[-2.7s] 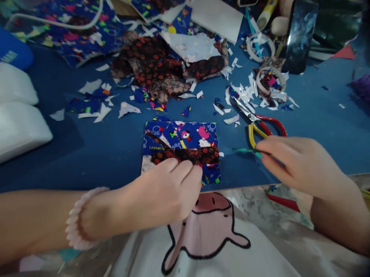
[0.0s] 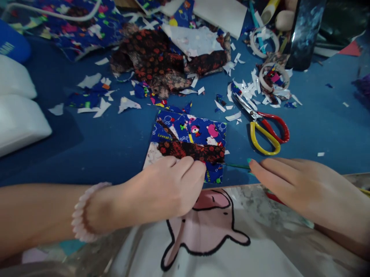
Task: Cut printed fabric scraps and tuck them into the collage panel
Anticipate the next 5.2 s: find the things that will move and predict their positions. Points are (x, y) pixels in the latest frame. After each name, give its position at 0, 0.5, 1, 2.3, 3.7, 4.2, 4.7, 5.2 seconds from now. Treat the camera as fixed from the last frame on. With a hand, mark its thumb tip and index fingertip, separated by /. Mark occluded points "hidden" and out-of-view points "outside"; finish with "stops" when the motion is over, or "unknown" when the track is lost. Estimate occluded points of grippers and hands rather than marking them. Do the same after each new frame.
green craft knife: (252, 168) (254, 169) hidden (248, 171) (244, 168) (245, 170) (241, 169) (239, 167)
left hand: (195, 178)/(195, 172) (193, 178)/(195, 173) (195, 178)/(195, 172) (197, 176)/(196, 171) (196, 170)/(192, 165) (197, 172)/(193, 164) (198, 171)/(188, 170) (198, 172)/(187, 173)

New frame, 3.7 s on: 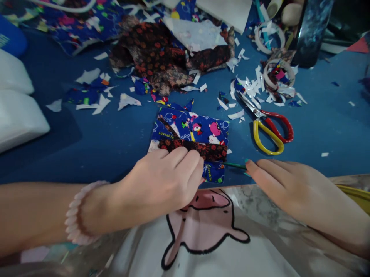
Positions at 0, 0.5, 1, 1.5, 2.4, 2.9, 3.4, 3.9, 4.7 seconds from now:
green craft knife: (246, 168) (247, 170) (243, 169) (241, 167) (245, 146) (238, 144) (253, 177) (255, 179) (254, 173)
left hand: (197, 169)/(193, 165) (198, 172)/(194, 163) (199, 171)/(189, 170) (199, 171)/(189, 172) (218, 161)/(217, 157) (216, 164)/(214, 162) (211, 169)/(210, 168) (216, 173)/(211, 170) (215, 164)/(214, 163)
right hand: (266, 175)/(246, 170) (271, 182)/(249, 173) (263, 175)/(246, 173) (262, 174)/(242, 170) (242, 159)/(244, 149) (232, 157)/(236, 146) (260, 181)/(251, 178) (261, 183)/(254, 180) (275, 179)/(255, 170)

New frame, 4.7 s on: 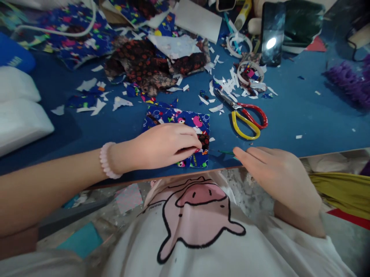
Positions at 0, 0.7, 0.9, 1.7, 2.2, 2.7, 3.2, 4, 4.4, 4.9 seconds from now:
green craft knife: (235, 154) (235, 150) (236, 150) (233, 152) (235, 151) (237, 151) (234, 152) (247, 146) (265, 121) (272, 127)
left hand: (198, 147)/(200, 150) (198, 149)/(199, 152) (198, 150)/(200, 153) (199, 147)/(200, 151) (195, 151)/(194, 155) (200, 150)/(196, 151) (198, 149)/(196, 153) (203, 152)/(198, 152) (197, 146)/(196, 148) (201, 152)/(200, 151)
right hand: (251, 157)/(236, 152) (242, 153)/(235, 149) (241, 151)/(237, 149) (244, 154)/(234, 150) (247, 153)/(233, 149) (245, 154)/(236, 150) (243, 155)/(232, 150) (250, 148)/(244, 144) (265, 125)/(260, 118) (220, 151)/(215, 149)

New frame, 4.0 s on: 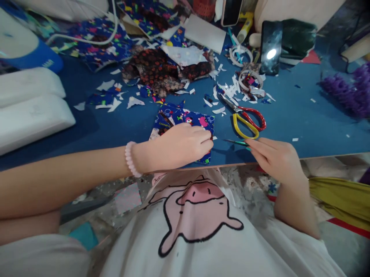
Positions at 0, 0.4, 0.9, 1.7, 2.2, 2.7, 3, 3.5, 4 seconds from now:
green craft knife: (245, 144) (262, 123) (267, 127) (262, 122) (238, 153) (234, 149) (233, 148) (238, 147) (277, 101)
left hand: (206, 149)/(201, 149) (200, 144)/(199, 146) (203, 148)/(202, 148) (201, 149)/(199, 150) (199, 148)/(197, 151) (198, 147)/(196, 150) (200, 148)/(196, 151) (200, 148)/(198, 148) (202, 146)/(199, 147)
right hand: (249, 147)/(243, 143) (262, 127)/(258, 120) (221, 148)/(216, 146) (258, 125)/(258, 115) (241, 149)/(239, 154) (245, 149)/(239, 154) (250, 149)/(240, 154) (254, 147)/(244, 152) (263, 113)/(258, 107)

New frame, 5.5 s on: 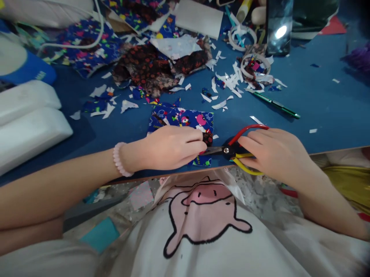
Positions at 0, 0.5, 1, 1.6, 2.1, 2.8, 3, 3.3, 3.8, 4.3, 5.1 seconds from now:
scissors with red and yellow handles: (236, 151) (234, 151) (234, 151) (232, 150) (232, 151) (228, 152) (228, 153) (227, 153) (227, 151) stops
right hand: (239, 150)/(245, 151) (237, 152)/(244, 152) (237, 153)/(241, 153) (236, 151)/(241, 151) (234, 151)/(240, 151) (232, 151)/(235, 151) (232, 152)/(235, 152) (232, 153)/(236, 152) (231, 151)/(232, 148) (228, 152)/(231, 146) (227, 152)/(230, 147)

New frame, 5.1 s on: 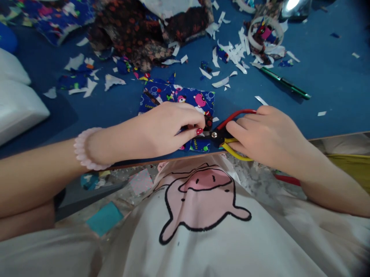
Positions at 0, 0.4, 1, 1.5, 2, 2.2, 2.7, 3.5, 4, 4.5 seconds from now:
blue printed fabric collage panel with dark floral strip: (176, 116) (176, 116) (176, 116) (175, 117) (178, 120) (177, 119) (181, 123) (182, 131) (183, 129) (182, 125)
scissors with red and yellow handles: (225, 135) (223, 136) (260, 148) (266, 142) (263, 109) (256, 126) (248, 157) (242, 163) (238, 163) (242, 157)
left hand: (199, 128)/(198, 137) (198, 129)/(198, 138) (189, 137)/(189, 143) (175, 145)/(181, 151) (164, 112)/(184, 102) (186, 146)/(204, 136) (175, 151)/(195, 146) (174, 163)/(193, 159) (173, 159)/(193, 160) (170, 155)/(190, 155)
right hand: (228, 137)/(231, 132) (226, 135)/(229, 133) (262, 144)/(263, 150) (269, 141)/(268, 144) (258, 113)/(266, 108) (254, 130)/(256, 123) (245, 156)/(249, 155) (238, 163)/(244, 161) (234, 163)/(240, 158) (234, 163)/(247, 154)

